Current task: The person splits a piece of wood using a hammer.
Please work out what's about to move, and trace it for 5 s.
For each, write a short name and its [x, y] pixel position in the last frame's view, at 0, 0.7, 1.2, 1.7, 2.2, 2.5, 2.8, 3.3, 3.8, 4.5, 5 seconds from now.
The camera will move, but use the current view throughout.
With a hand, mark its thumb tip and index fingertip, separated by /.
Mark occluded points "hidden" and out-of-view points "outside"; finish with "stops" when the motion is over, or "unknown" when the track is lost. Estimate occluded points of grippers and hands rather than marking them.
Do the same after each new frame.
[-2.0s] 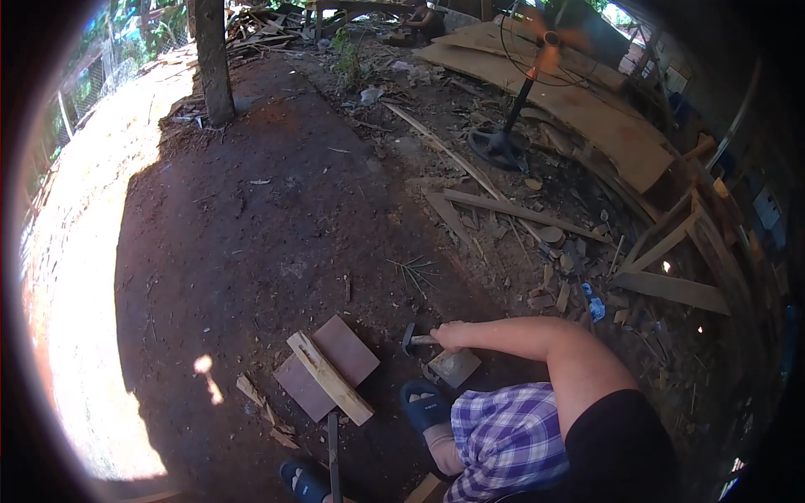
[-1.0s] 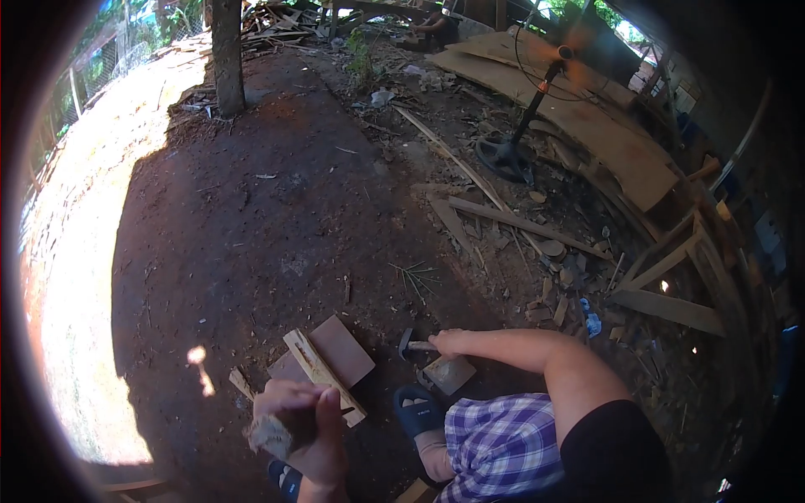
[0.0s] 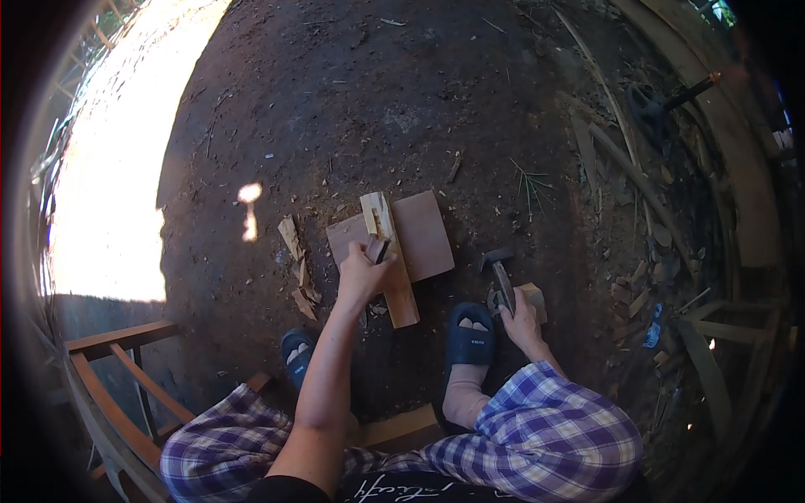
claw hammer with wooden handle: [503, 282] hidden hidden [502, 281] [523, 308] [523, 308] [523, 308] [523, 308] [523, 308] [493, 302] [493, 285]
chisel with wooden handle: [376, 253] [483, 281] [433, 272] [404, 251] [420, 253] [443, 263] [460, 250] [465, 264] [431, 241] [456, 266] [446, 253]
pale grooved piece of wood: [390, 260] [390, 260] [390, 260] [390, 260] [400, 253] [403, 247] [409, 253] [396, 252] stops
left hand: [394, 256]/[365, 248] [509, 297]/[505, 278] [474, 288]/[455, 276] [445, 243]/[417, 249] [455, 244]/[428, 250] [478, 256]/[453, 255] [492, 248]/[470, 244] [497, 259]/[473, 255] [466, 231]/[439, 239] [495, 269]/[477, 261] [492, 245]/[472, 244]
right hand: [502, 307]/[516, 287] [504, 303]/[514, 284] [500, 307]/[510, 290] [499, 307]/[514, 286] [422, 315]/[434, 269] [467, 275]/[450, 235] [474, 251]/[455, 222] [519, 300]/[531, 280] [519, 301]/[526, 287] [500, 315]/[511, 298] [514, 300]/[515, 298]

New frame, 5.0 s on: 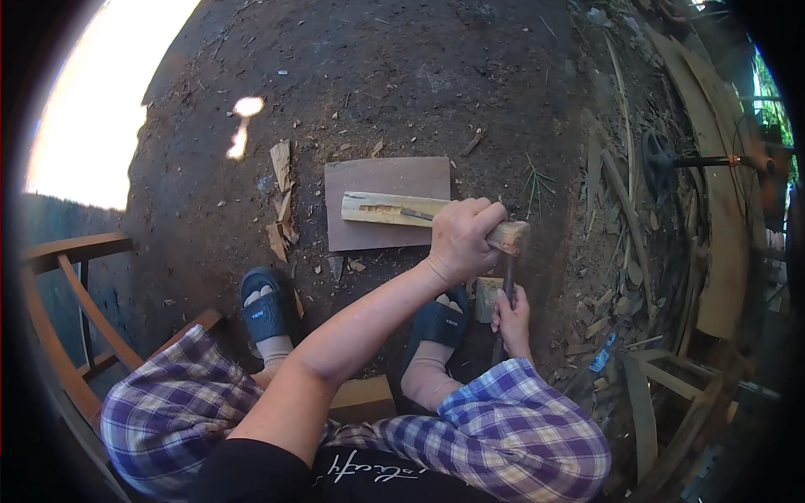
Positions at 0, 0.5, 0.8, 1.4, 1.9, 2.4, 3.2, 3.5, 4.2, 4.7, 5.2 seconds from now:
claw hammer with wooden handle: [509, 274] [644, 330] [633, 306] [551, 273] [598, 280] [627, 280] [648, 283] [573, 255] [496, 251] [544, 265] [548, 280]
chisel with wooden handle: [465, 228] [469, 220] [463, 215] [464, 220] [458, 219] [455, 230] [448, 210] [441, 210] [346, 170] [370, 186] [368, 199]
left hand: [515, 233]/[496, 226] [510, 221]/[492, 216] [503, 214]/[486, 209] [508, 219]/[496, 213] [504, 215]/[487, 214] [493, 234]/[485, 226] [488, 213]/[473, 206] [481, 215]/[470, 208] [352, 133]/[350, 155] [386, 196]/[372, 170] [384, 210]/[366, 196]
right hand: [500, 291]/[501, 290] [616, 322]/[589, 301] [617, 321]/[585, 306] [574, 298]/[550, 292] [585, 293]/[566, 293] [600, 296]/[577, 288] [605, 296]/[581, 293] [546, 275]/[532, 283] [473, 269]/[480, 265] [476, 272]/[485, 276] [478, 274]/[482, 277]

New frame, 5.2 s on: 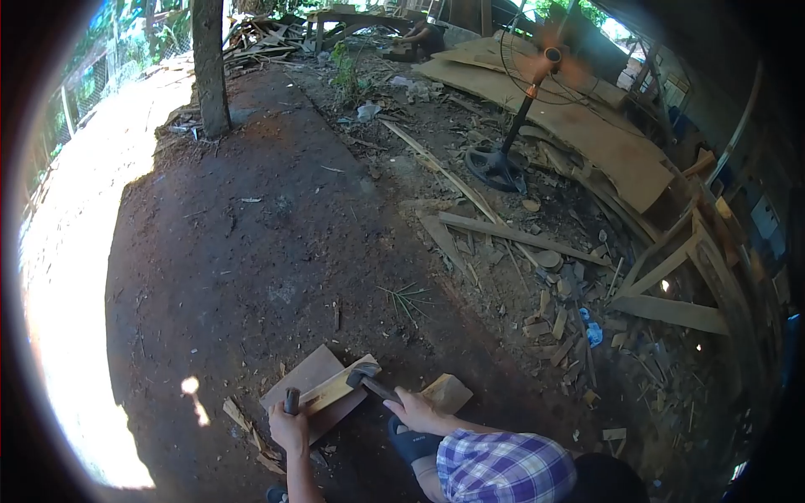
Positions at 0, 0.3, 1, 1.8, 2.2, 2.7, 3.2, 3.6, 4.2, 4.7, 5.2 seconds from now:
claw hammer with wooden handle: [379, 390] [379, 390] [382, 390] [379, 391] [376, 398] [380, 401] [379, 401] [378, 401] [373, 389] [326, 355] [382, 341]
chisel with wooden handle: [292, 406] [279, 407] [273, 410] [260, 401] [264, 391] [271, 390] [266, 388] [273, 389] [278, 393] [296, 384] [303, 383]
left hand: [305, 407]/[290, 405] [292, 407]/[281, 409] [287, 406]/[280, 407] [269, 389]/[268, 394] [258, 374]/[261, 374] [277, 371]/[273, 374] [273, 368]/[273, 378] [282, 367]/[282, 380] [276, 368]/[281, 383] [302, 368]/[296, 375] [310, 365]/[302, 370]
right hand: [387, 402]/[399, 399] [388, 401]/[399, 397] [387, 402]/[399, 395] [388, 407]/[382, 400] [394, 417]/[386, 403] [389, 418]/[389, 416] [389, 411]/[398, 427] [388, 410]/[398, 427] [383, 405]/[393, 411] [343, 394]/[362, 394] [361, 395]/[371, 380]

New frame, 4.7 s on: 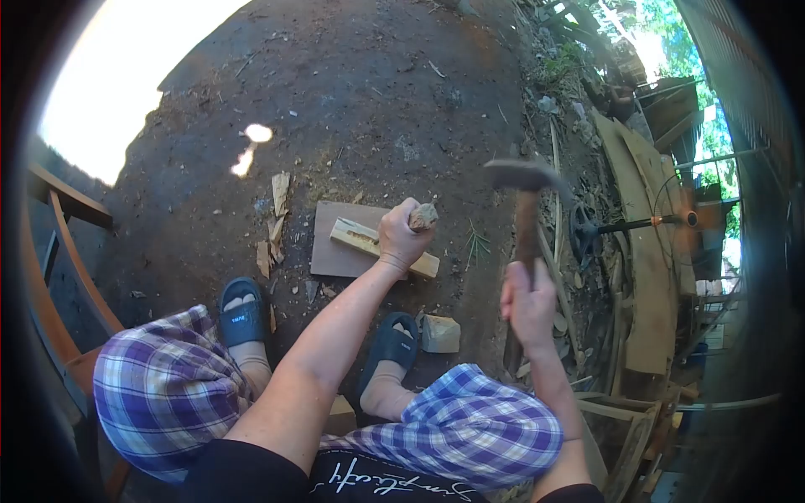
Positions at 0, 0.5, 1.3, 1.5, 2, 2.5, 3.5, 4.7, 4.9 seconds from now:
claw hammer with wooden handle: [527, 233] [607, 261] [555, 265] [508, 249] [483, 257] [508, 259] [597, 289] [471, 303] [467, 295]
chisel with wooden handle: [410, 223] [414, 228] [424, 230] [422, 226] [426, 227] [421, 232] [429, 241] stops
left hand: [432, 217]/[420, 217] [440, 221]/[427, 218] [448, 228]/[437, 221] [445, 224]/[433, 219] [446, 224]/[434, 220] [445, 229]/[435, 222] [455, 240]/[444, 234] [454, 242]/[440, 236] [453, 242]/[438, 239]
right hand: [514, 267]/[507, 279] [551, 279]/[538, 276] [530, 288]/[522, 292] [491, 281]/[497, 280] [479, 288]/[493, 277] [499, 283]/[498, 286] [561, 292]/[549, 290] [468, 316]/[477, 304] [464, 315]/[469, 308]

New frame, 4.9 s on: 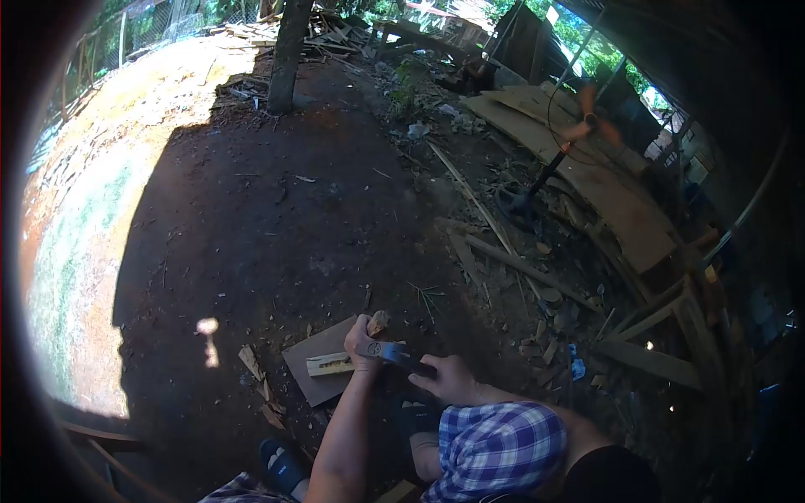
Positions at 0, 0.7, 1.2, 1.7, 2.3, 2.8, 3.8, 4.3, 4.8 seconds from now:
claw hammer with wooden handle: [407, 362] [404, 362] [399, 366] [399, 360] [409, 351] [446, 327] [537, 279] [443, 325] [477, 299]
right hand: [413, 378]/[418, 369] [407, 380]/[409, 366] [404, 383]/[407, 371] [405, 379]/[407, 369] [413, 371]/[413, 364] [450, 344]/[451, 340] [509, 299]/[494, 302] [468, 332]/[465, 334] [462, 326]/[460, 334]

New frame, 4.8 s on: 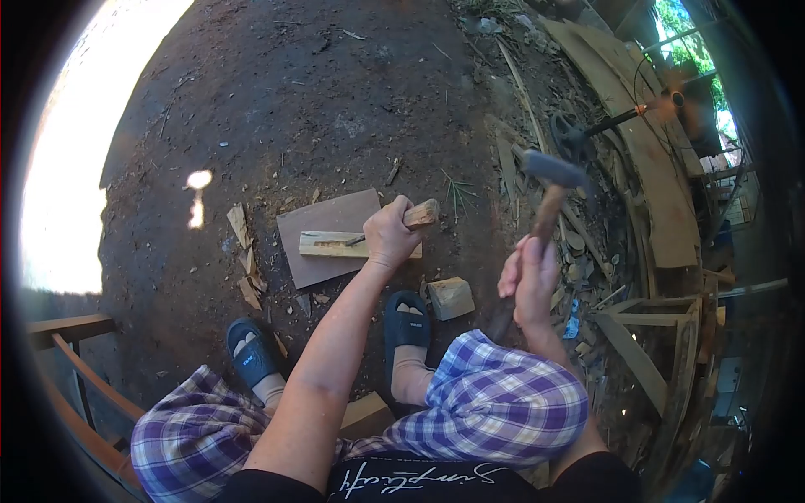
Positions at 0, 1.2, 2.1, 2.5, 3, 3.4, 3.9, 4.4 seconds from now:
claw hammer with wooden handle: [545, 219] [541, 249] [474, 266] [473, 276] [448, 275] [440, 271] [407, 266] [433, 259]
chisel with wooden handle: [396, 224] [391, 232] [379, 252] [315, 194] [300, 203] [293, 209] [304, 212] [348, 201]
left hand: [422, 216]/[410, 211] [410, 227]/[403, 220] [401, 250]/[402, 243] [353, 166]/[341, 178] [319, 167]/[313, 187] [309, 176]/[307, 198] [311, 177]/[310, 195] [361, 170]/[354, 185]
right hand: [518, 245]/[508, 253] [509, 264]/[501, 266] [467, 283]/[464, 290] [465, 292]/[462, 298] [443, 292]/[441, 296] [435, 288]/[435, 293] [412, 285]/[416, 284] [431, 277]/[435, 276]

